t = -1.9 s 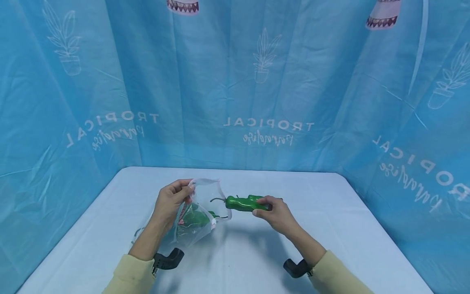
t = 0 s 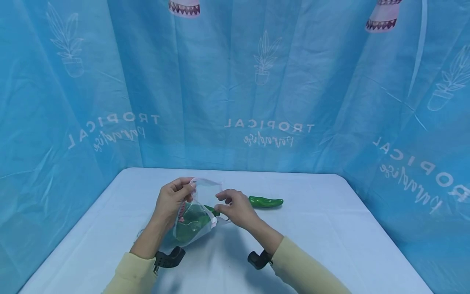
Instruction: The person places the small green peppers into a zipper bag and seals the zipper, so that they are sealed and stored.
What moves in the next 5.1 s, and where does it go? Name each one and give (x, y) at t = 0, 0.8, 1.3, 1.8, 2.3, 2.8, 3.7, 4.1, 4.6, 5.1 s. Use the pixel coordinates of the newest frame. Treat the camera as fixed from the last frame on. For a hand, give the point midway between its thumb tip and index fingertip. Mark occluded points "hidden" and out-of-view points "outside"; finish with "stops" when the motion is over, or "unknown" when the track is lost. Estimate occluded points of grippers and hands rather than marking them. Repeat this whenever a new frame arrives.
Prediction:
right hand: (211, 201) (242, 193) (255, 193) (263, 194) (265, 198) (265, 202) (270, 204) (271, 205) (269, 207) (262, 208)

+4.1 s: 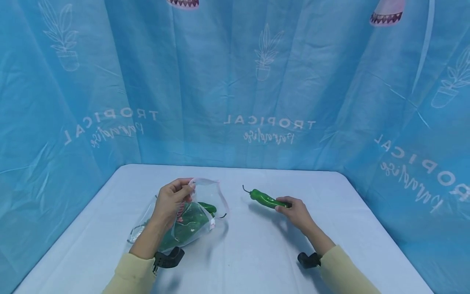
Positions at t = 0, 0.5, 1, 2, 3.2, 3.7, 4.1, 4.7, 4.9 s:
small green pepper: (268, 200) (266, 203) (259, 204) (229, 206) (210, 205) (205, 206) (198, 229) stops
left hand: (190, 183) (190, 183) (190, 183) (192, 183) (194, 182) (192, 180) (190, 178) (197, 184) (201, 185)
right hand: (270, 203) (268, 205) (262, 207) (232, 205) (212, 202) (209, 197) (221, 195) (241, 197) (245, 198)

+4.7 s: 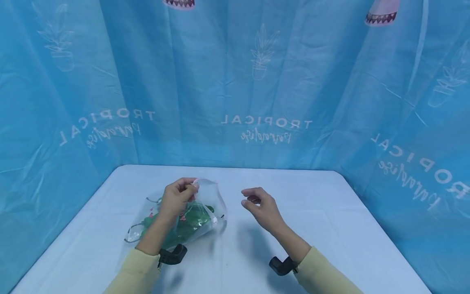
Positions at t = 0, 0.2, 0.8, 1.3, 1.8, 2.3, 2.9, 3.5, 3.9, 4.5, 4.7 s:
small green pepper: (188, 226) (188, 226) (188, 226) (188, 226) (188, 226) (188, 226) (186, 232) (178, 232) stops
left hand: (193, 183) (197, 185) (204, 189) (205, 193) (205, 219) (208, 238) (207, 240) (214, 259) (216, 271) (222, 266) (222, 265)
right hand: (237, 197) (241, 198) (245, 206) (243, 211) (240, 217) (230, 222) (222, 227) (223, 228) (228, 238) (222, 252) (221, 252)

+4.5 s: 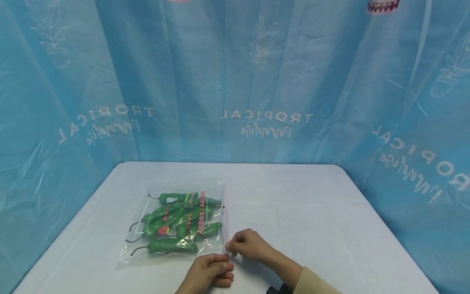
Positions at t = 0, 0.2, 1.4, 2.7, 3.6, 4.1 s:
left hand: (224, 261) (224, 260) (218, 245) (216, 251) (213, 252) (215, 256)
right hand: (223, 247) (222, 247) (217, 239) (219, 201) (214, 194) (218, 186)

